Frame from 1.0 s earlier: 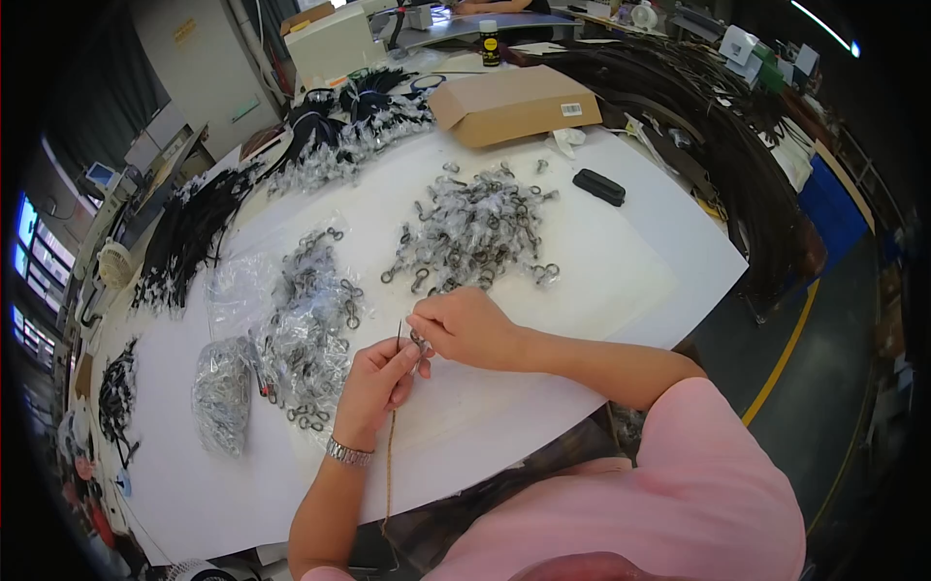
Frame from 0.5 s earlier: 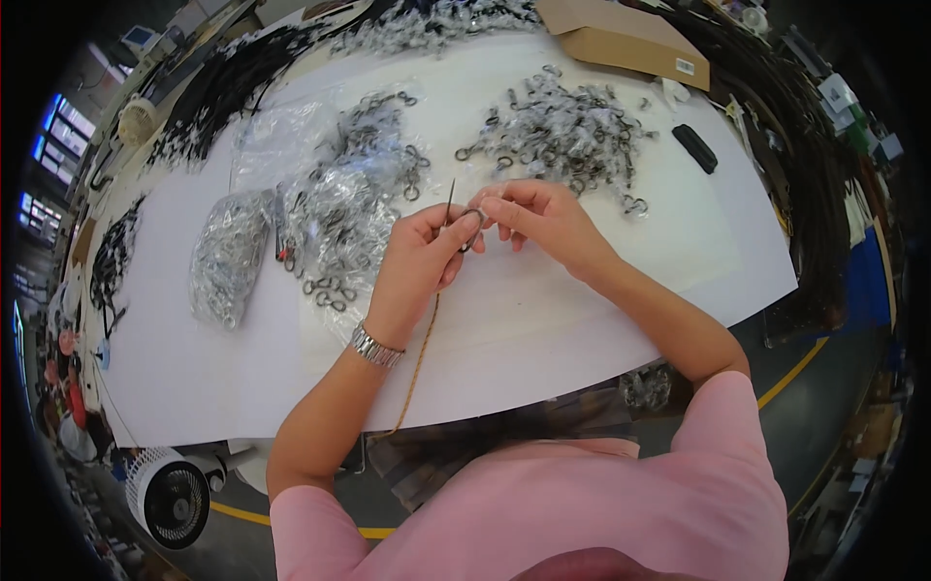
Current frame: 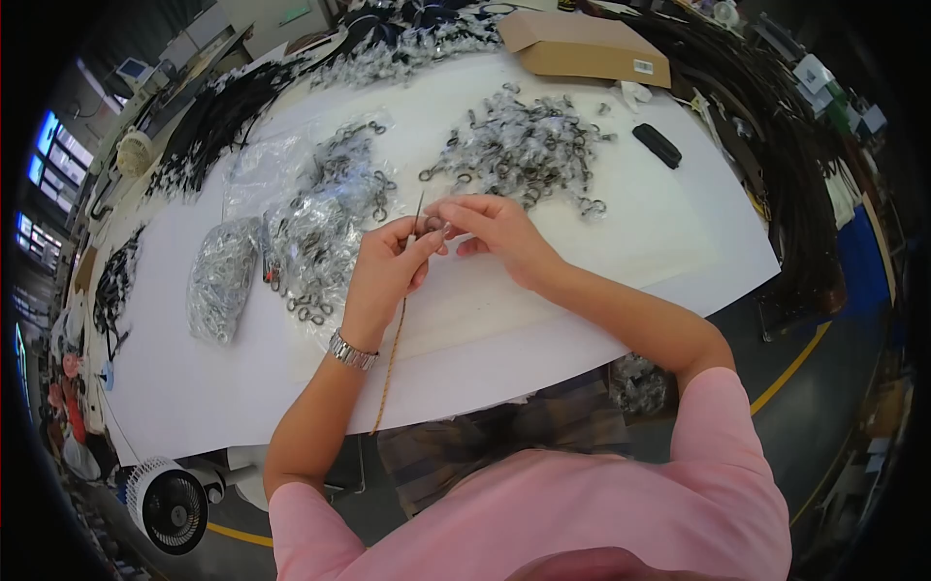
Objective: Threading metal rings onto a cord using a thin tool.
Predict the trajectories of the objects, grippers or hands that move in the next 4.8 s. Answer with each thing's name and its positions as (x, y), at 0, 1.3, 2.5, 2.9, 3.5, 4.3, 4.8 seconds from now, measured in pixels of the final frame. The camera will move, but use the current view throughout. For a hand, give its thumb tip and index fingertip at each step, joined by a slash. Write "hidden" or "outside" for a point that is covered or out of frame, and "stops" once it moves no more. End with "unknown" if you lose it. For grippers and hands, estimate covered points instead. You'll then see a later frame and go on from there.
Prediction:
thin awl with orange cord: (415, 229) (416, 197) (403, 202) (395, 201) stops
dark metal ring clasp: (433, 225) (446, 193) (431, 209) (436, 205) stops
small clear plastic wrapper: (444, 218) (460, 189) (456, 193) (452, 196) (463, 189) (463, 195) (464, 184)
left hand: (445, 234)/(448, 247) (447, 203)/(450, 200) (432, 197)/(431, 202) stops
right hand: (450, 207)/(435, 219) (472, 175)/(455, 193) (473, 181)/(457, 179) (459, 190)/(450, 198) (479, 167)/(454, 180) (474, 177)/(460, 183) (477, 168)/(452, 164)

